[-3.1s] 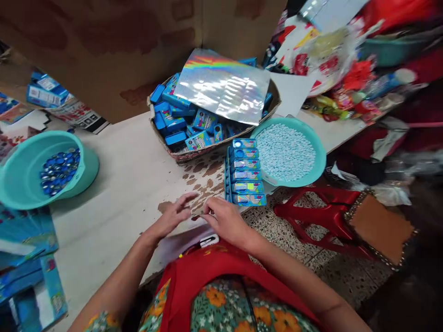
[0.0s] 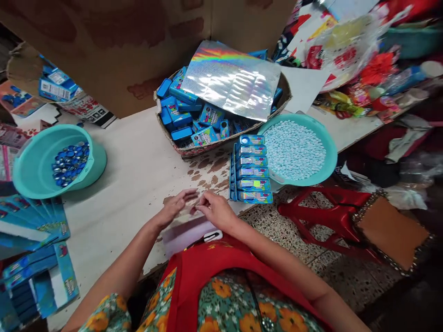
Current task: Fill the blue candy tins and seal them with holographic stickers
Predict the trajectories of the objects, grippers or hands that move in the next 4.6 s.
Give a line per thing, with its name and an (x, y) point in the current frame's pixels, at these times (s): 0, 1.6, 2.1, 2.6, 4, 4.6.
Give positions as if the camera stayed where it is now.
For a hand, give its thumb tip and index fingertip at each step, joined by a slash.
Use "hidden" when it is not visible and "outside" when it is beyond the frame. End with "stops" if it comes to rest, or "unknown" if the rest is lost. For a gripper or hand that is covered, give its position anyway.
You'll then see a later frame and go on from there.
tray of blue candy tins: (253, 170) (254, 171) (157, 177) hidden (116, 216) (116, 216)
holographic sticker sheet: (188, 236) (188, 236) (188, 236) (189, 226) (208, 227) (208, 227)
right hand: (199, 207)/(201, 208) (265, 171)/(256, 165) (190, 203)/(191, 174) (202, 220)/(198, 206) (207, 202)/(210, 204) (248, 195)/(254, 196)

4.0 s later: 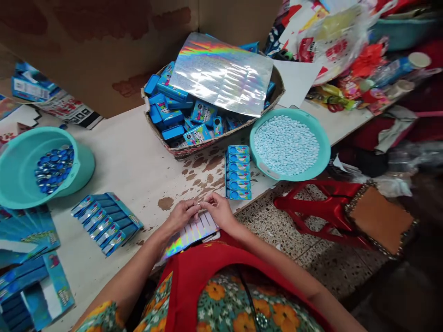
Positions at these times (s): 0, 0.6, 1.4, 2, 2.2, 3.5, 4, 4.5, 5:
holographic sticker sheet: (192, 233) (192, 233) (187, 233) (189, 228) (189, 229) (189, 228) (191, 226) (191, 225) (196, 223)
left hand: (201, 206)/(199, 214) (231, 194)/(230, 189) (173, 229)/(169, 232) (172, 221)/(170, 225) (173, 222)/(171, 225) (172, 220)/(170, 223) (173, 219)/(171, 221) (174, 218)/(171, 221) (198, 203)/(197, 205)
right hand: (202, 202)/(205, 204) (244, 192)/(249, 193) (190, 214)/(188, 205) (182, 237)/(178, 229) (182, 237)/(175, 222) (178, 219)/(177, 214) (181, 221)/(175, 220) (176, 221)/(176, 219) (203, 196)/(203, 197)

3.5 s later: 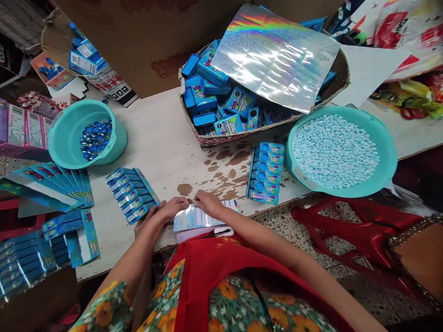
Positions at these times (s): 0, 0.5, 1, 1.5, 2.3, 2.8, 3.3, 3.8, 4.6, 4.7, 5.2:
holographic sticker sheet: (203, 218) (205, 216) (204, 215) (209, 215) (209, 215) (209, 215) (203, 213) (205, 216) (206, 215) (206, 218) (214, 213)
left hand: (190, 206)/(187, 208) (190, 206)/(188, 207) (191, 205)/(188, 207) (221, 195)/(218, 198) (258, 182)/(253, 190) (248, 188)/(250, 182) (195, 208)/(195, 206) (185, 210)/(181, 213) (186, 205)/(182, 208) (186, 203)/(183, 207) (236, 188)/(232, 193)
right hand: (195, 206)/(194, 202) (198, 210)/(192, 207) (192, 208)/(193, 207) (228, 189)/(227, 191) (276, 185)/(275, 186) (275, 184)/(284, 182) (248, 186)/(249, 179) (191, 228)/(185, 213) (192, 222)/(190, 217) (192, 211)/(193, 210) (240, 187)/(241, 190)

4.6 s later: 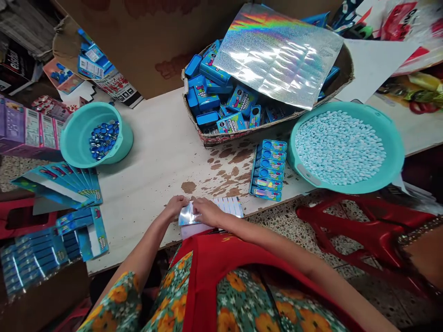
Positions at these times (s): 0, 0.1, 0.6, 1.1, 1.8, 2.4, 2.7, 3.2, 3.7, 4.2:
left hand: (191, 202)/(187, 205) (191, 200)/(188, 203) (239, 184)/(236, 189) (263, 170)/(262, 166) (188, 211)/(185, 210) (185, 205)/(183, 204) (195, 187)/(196, 185) (261, 163)/(260, 159) (261, 168)/(259, 166) (186, 212)/(190, 211)
right hand: (196, 218)/(195, 213) (196, 207)/(197, 206) (243, 183)/(244, 186) (278, 171)/(281, 173) (214, 192)/(212, 185) (189, 223)/(187, 214) (205, 190)/(209, 190) (272, 165)/(271, 167) (281, 162)/(283, 159) (229, 179)/(228, 171)

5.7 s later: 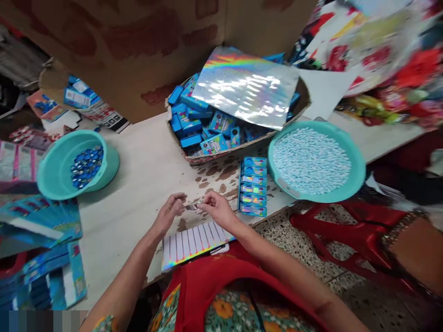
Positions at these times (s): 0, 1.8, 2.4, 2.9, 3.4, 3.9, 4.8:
holographic sticker sheet: (195, 243) (195, 243) (204, 251) (207, 255) (207, 260) (217, 275) (233, 308)
right hand: (197, 206)/(204, 205) (255, 188)/(263, 177) (244, 247)/(239, 240) (222, 222)/(219, 220) (226, 254)/(218, 238) (252, 251)/(254, 219) (238, 321)/(235, 289)

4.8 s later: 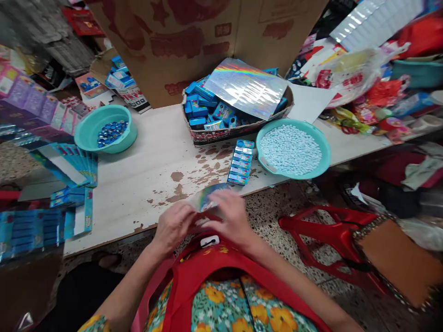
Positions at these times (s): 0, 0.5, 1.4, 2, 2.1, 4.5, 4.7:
tray of blue candy tins: (241, 162) (241, 162) (241, 162) (241, 162) (241, 162) (142, 153) (143, 167)
holographic sticker sheet: (207, 201) (192, 207) (192, 193) stops
left hand: (194, 214)/(197, 214) (167, 199)/(168, 201) (208, 178)/(206, 183) (229, 158)/(228, 164) (232, 153)/(231, 157) unknown
right hand: (209, 219)/(211, 201) (217, 196)/(213, 193) (214, 190)/(213, 189) (234, 156)/(235, 161) (239, 151)/(239, 155) (152, 150)/(151, 140) (221, 108)/(224, 105)

